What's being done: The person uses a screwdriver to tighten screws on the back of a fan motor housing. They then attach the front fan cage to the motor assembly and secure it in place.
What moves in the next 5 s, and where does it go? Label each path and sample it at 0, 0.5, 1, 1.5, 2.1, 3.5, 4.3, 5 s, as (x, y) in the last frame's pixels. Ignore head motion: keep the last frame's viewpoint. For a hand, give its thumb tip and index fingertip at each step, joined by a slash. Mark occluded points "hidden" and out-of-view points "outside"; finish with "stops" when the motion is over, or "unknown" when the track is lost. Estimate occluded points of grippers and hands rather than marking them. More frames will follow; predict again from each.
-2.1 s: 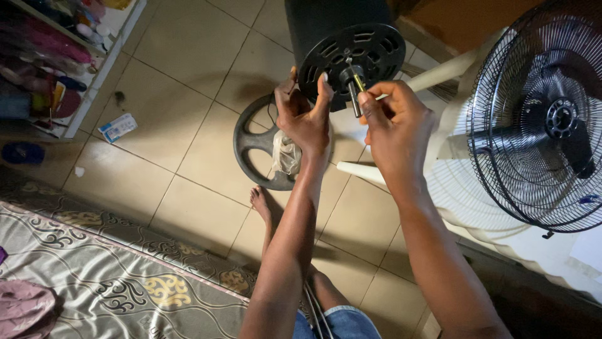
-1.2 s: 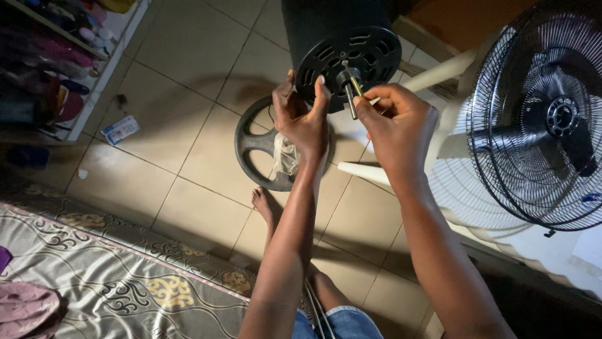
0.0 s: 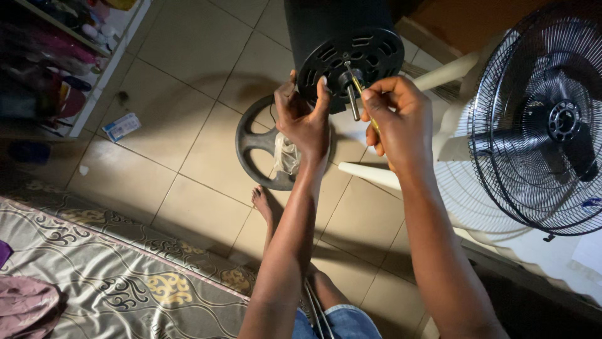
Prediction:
thin gold screwdriver: (364, 99) (363, 99) (376, 104) (372, 99) (378, 103) (370, 83) (359, 157) (345, 160)
black fan motor housing: (343, 45) (341, 44) (345, 43) (344, 41) (343, 45) (344, 44) (326, 66) (326, 66)
left hand: (321, 82)/(300, 76) (319, 80)/(299, 77) (326, 79)/(302, 67) (329, 79)/(307, 72) (329, 78)/(303, 71) (329, 79)/(302, 67) (242, 113)/(281, 86) (302, 156)/(317, 142)
right hand: (363, 95)/(367, 95) (365, 89)/(367, 91) (368, 93)/(370, 92) (370, 95)/(370, 93) (377, 93)/(378, 86) (371, 87)/(368, 84) (352, 153)/(352, 149) (328, 169)/(329, 168)

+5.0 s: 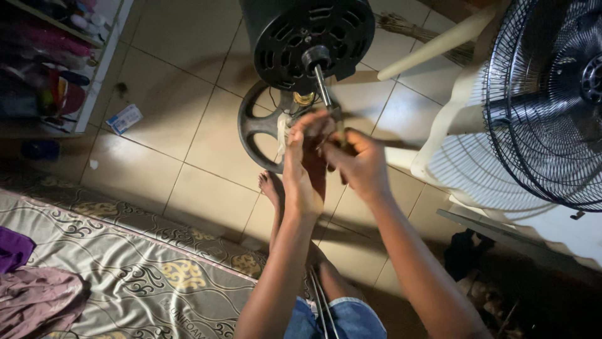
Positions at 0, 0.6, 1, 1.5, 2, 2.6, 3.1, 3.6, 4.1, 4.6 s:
thin gold screwdriver: (341, 135) (386, 60) (378, 62) (385, 51) (380, 43) (362, 77) (355, 75) (353, 67) (358, 73) (358, 97)
black fan motor housing: (308, 34) (315, 28) (318, 28) (327, 28) (323, 29) (328, 30) (328, 30) (329, 23) (329, 22) (323, 22)
small silver screw: hidden (357, 41) (351, 31) hidden hidden hidden (341, 46) hidden hidden hidden
left hand: (296, 134)/(311, 118) (292, 54)/(262, 21) (292, 54)/(264, 20) (294, 59)/(278, 17) (329, 43)/outside (330, 44)/outside (329, 51)/outside (329, 33)/outside (324, 26)/outside (324, 30)/outside
right hand: (325, 146)/(325, 145) (364, 49)/(365, 37) (360, 42)/(359, 33) (355, 43)/(359, 31) (346, 40)/(356, 40) (375, 77)/(347, 68) (354, 79)/(350, 68) (361, 76)/(360, 65) (366, 84)/(363, 81) (346, 87)/(359, 75)

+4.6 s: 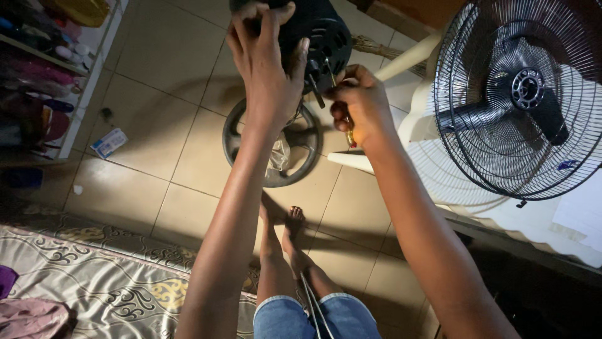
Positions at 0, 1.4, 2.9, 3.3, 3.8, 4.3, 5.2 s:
thin gold screwdriver: (340, 102) (353, 94) (350, 88) (342, 90) (344, 90) (332, 78) (335, 85)
black fan motor housing: (303, 34) (298, 33) (290, 13) (286, 21) (294, 41) stops
left hand: (304, 41)/(286, 9) (316, 65)/(281, 12) (314, 66)/(277, 6) (300, 61)/(260, 4) (303, 61)/(265, 10) (296, 48)/(262, 7) (304, 58)/(260, 8)
right hand: (328, 93)/(340, 81) (342, 99)/(332, 82) (349, 97)/(349, 80) (341, 97)/(342, 80) (340, 92)/(342, 77) (337, 87)/(336, 86) (336, 89)/(340, 85)

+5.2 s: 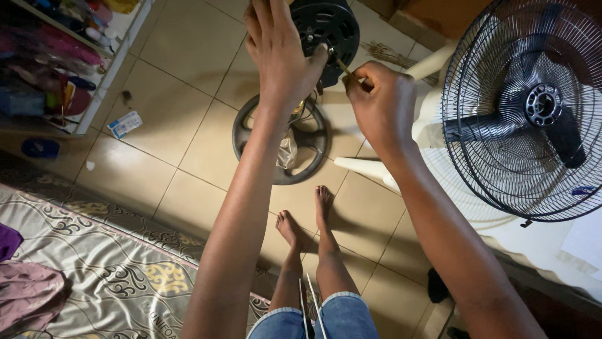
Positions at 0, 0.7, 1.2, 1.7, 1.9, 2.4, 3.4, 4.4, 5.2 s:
thin gold screwdriver: (349, 74) (358, 87) (351, 84) (351, 94) (341, 78) (337, 80) (346, 100) (338, 106) (341, 84)
left hand: (319, 46)/outside (319, 44)/outside (324, 48)/outside (320, 45)/outside (316, 45)/outside (315, 46)/outside (308, 51)/(322, 3) (311, 55)/(325, 10) (310, 56)/(321, 13)
right hand: (349, 79)/(354, 75) (355, 68)/(352, 83) (349, 77)/(347, 79) (344, 76)/(345, 82) (337, 86)/(343, 81) (347, 95)/(337, 82) (341, 77)/(330, 75) (338, 81)/(327, 76) (341, 88)/(342, 81)

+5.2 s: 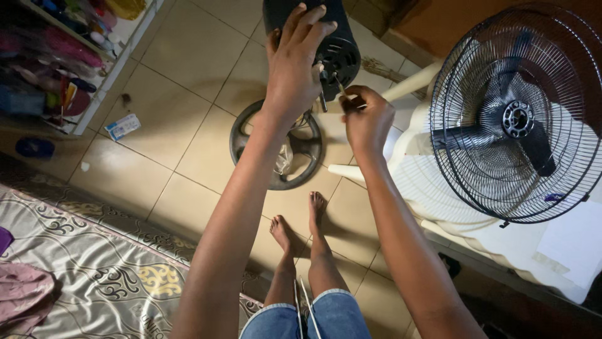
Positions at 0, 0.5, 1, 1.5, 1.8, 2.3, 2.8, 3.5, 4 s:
thin gold screwdriver: (343, 94) (343, 105) (342, 97) (351, 96) (344, 87) (340, 89) (343, 85) (348, 88) (341, 106)
left hand: (317, 66)/(331, 27) (315, 66)/(330, 26) (314, 65)/(331, 27) (295, 23)/outside (300, 37)/(298, 15) (300, 41)/(298, 19) (297, 42)/(295, 20) (297, 41)/(297, 19) (296, 44)/(293, 23)

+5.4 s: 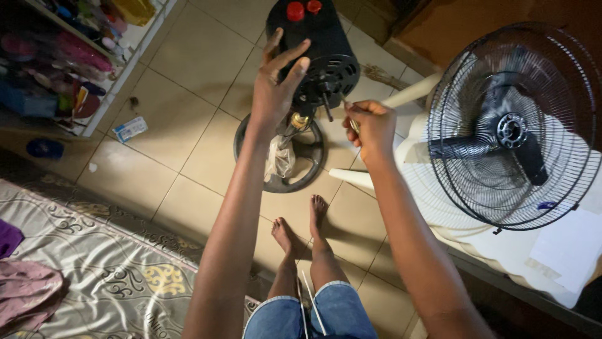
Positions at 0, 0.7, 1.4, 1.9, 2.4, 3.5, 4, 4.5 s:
thin gold screwdriver: (350, 115) (343, 112) (329, 118) (344, 119) (345, 120) (338, 129) (338, 128) (338, 118)
black fan motor housing: (314, 52) (318, 46) (307, 63) (318, 63) (323, 69) (323, 72) (322, 73) (319, 75)
left hand: (307, 64)/(305, 45) (307, 61)/(302, 43) (295, 74)/(290, 56) (305, 79)/(301, 61) (317, 80)/(324, 63) (314, 80)/(323, 65) (312, 81)/(320, 65) (313, 78)/(319, 62)
right hand: (348, 108)/(349, 113) (345, 114)/(347, 101) (334, 117)/(333, 115) (345, 126)/(347, 120) (348, 125)/(348, 122) (338, 124)/(338, 125) (340, 122)/(334, 122) (340, 129)/(340, 114)

